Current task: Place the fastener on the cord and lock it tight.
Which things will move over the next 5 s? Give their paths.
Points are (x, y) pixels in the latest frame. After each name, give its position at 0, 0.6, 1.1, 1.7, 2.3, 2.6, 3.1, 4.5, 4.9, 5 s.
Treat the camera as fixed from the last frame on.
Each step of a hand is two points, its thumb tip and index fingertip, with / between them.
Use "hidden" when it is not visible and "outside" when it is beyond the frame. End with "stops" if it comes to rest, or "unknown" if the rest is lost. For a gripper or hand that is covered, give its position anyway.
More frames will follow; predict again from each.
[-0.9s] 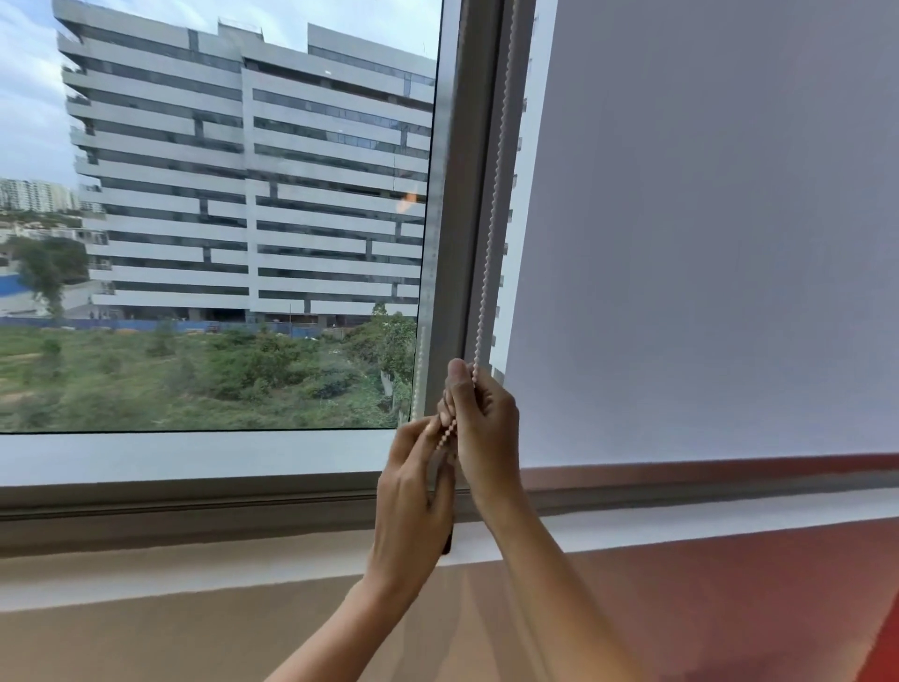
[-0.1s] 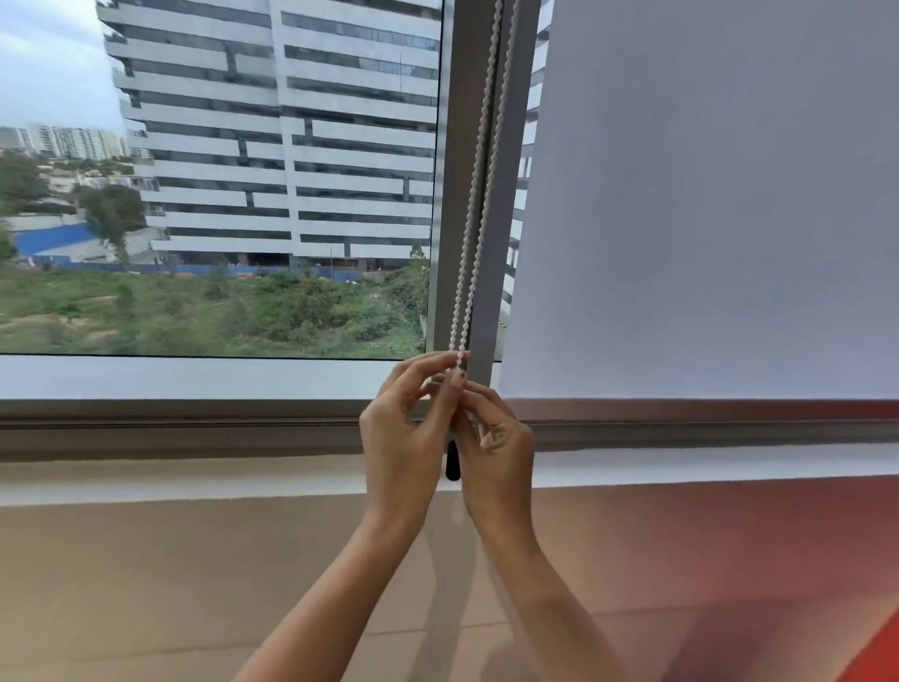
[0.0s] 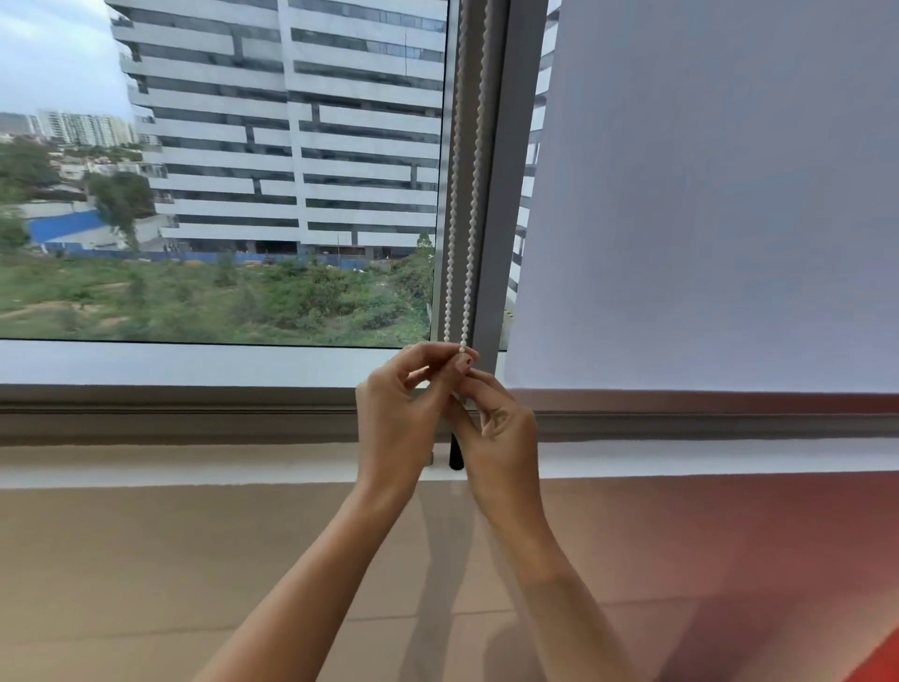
white beaded blind cord: (475, 183) (439, 209) (451, 219) (448, 221) (456, 226) (458, 233) (442, 242) (464, 244) stops
small gray-and-black fastener cap: hidden (420, 450) (422, 440) (453, 331) (438, 350) (440, 356) (426, 339) (443, 352) (446, 355) (449, 356)
black oblong fastener body: (457, 451) (457, 451) (457, 451) (457, 451) (457, 451) (457, 451) (455, 442) (459, 404) stops
left hand: (467, 361)/(472, 354) (425, 326)/(428, 327) (430, 324)/(430, 322) (428, 330)/(435, 327) (422, 345)/(436, 335) (428, 353)/(454, 336) (426, 350)/(438, 329) (447, 357)/(455, 341) (456, 367)/(457, 346) (457, 369)/(454, 352)
right hand: (440, 397)/(433, 370) (436, 455)/(420, 434) (428, 526)/(411, 488) (455, 338)/(461, 315) (445, 353)/(435, 337) (443, 358)/(436, 340) (436, 434)/(451, 423) (435, 387)/(447, 372) (438, 388)/(453, 378) (438, 385)/(455, 376)

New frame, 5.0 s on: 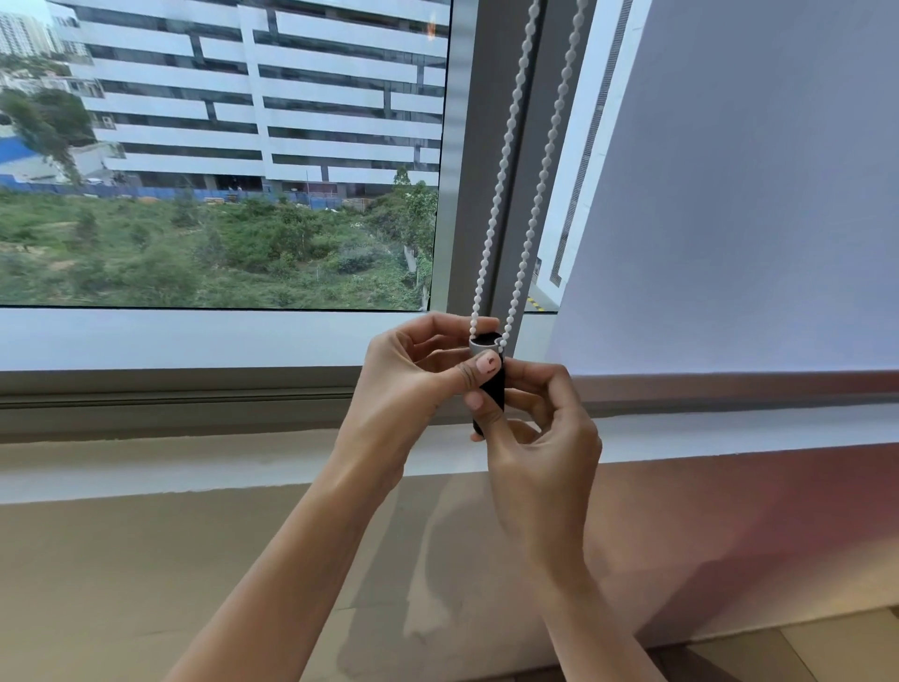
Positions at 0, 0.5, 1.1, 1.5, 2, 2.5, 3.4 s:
white beaded blind cord: (523, 176) (513, 175) (521, 177) (509, 172) (509, 175) (526, 176) (546, 187)
small gray-and-black fastener cap: (486, 345) (478, 350) (484, 339) (478, 338) (476, 342) (489, 352) (504, 363)
black oblong fastener body: (489, 392) (476, 404) (479, 395) (495, 387) (492, 405) (498, 414) (503, 410)
left hand: (500, 365)/(491, 338) (485, 364)/(494, 343) (494, 348)/(496, 337) (490, 346)/(478, 340) (487, 351)/(474, 343) (509, 367)/(471, 364) (516, 380)/(504, 339)
right hand: (470, 385)/(493, 371) (458, 407)/(478, 388) (462, 394)/(483, 382) (477, 389)/(489, 370) (506, 388)/(475, 378) (514, 396)/(495, 397) (508, 403)/(491, 392)

